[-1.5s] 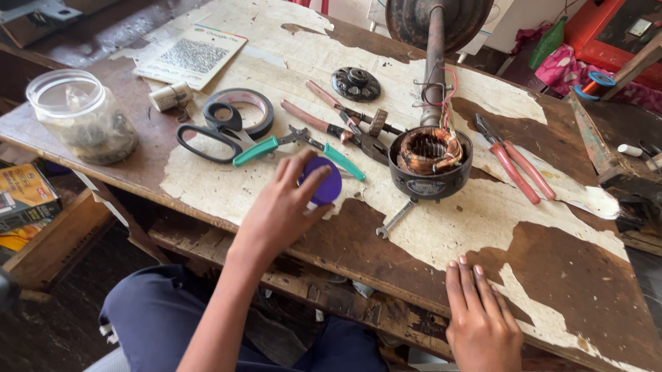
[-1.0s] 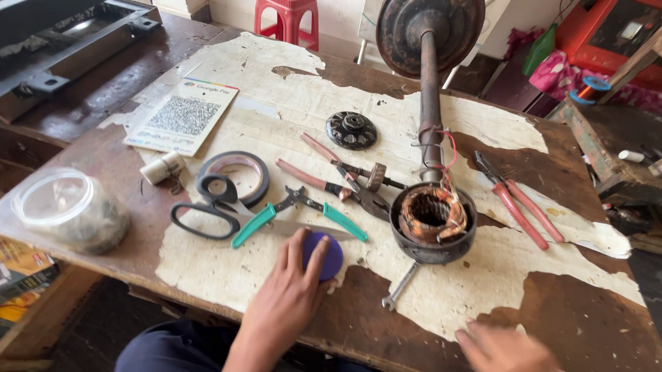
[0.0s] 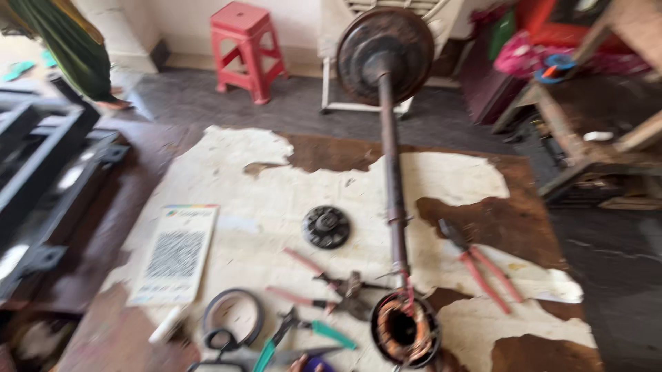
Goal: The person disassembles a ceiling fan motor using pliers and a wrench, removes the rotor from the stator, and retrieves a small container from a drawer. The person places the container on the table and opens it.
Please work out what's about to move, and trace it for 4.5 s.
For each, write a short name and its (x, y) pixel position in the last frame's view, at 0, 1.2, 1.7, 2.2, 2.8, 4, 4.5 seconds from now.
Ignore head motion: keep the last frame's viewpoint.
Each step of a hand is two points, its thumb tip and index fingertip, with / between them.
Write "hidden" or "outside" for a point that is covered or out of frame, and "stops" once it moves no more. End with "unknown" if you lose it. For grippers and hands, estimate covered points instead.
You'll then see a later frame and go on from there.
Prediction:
purple plastic lid: (316, 366) (350, 334) (346, 324) (335, 294) (336, 284) (295, 292) (295, 292)
left hand: (325, 358)/(312, 338) (359, 350)/(344, 321) (360, 338)/(331, 307) (349, 302)/(324, 276) (318, 287)/(341, 263) (273, 281)/(244, 270) (183, 311)/(120, 329)
right hand: (418, 369)/(432, 345) (435, 338)/(438, 329) (443, 311)/(448, 311) (444, 297)/(446, 297) (395, 286)/(396, 281) (383, 308)/(387, 287) (381, 306)/(388, 285)

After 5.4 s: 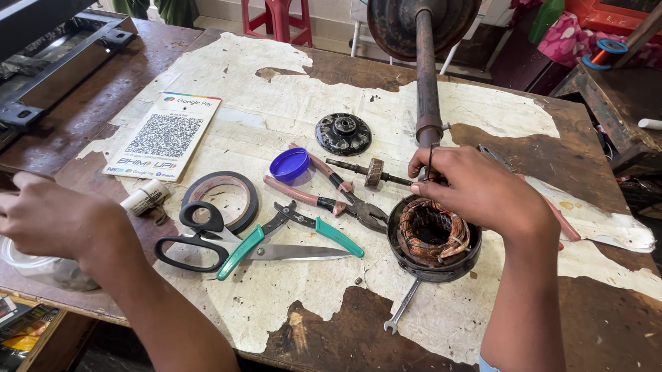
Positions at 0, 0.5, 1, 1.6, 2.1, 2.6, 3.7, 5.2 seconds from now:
clear plastic jar: (52, 260) (131, 192) (355, 192) (359, 178) (363, 167) (369, 170) (346, 146) (241, 118)
small plastic bag of screws: hidden hidden hidden hidden (366, 167) (372, 172) (393, 152) (389, 166)
left hand: (72, 203)/(32, 201) (75, 167)/(87, 135) (365, 156)/(387, 138) (380, 192)/(355, 112) (376, 200)/(368, 128) (374, 205)/(376, 131) (361, 180)/(339, 113) (264, 116)/(208, 95)
right hand: (413, 187)/(419, 164) (415, 186)/(421, 164) (417, 192)/(420, 149) (401, 169)/(399, 145) (378, 175)/(375, 148) (374, 157)/(381, 149) (409, 135)/(410, 137) (403, 151)/(407, 144)

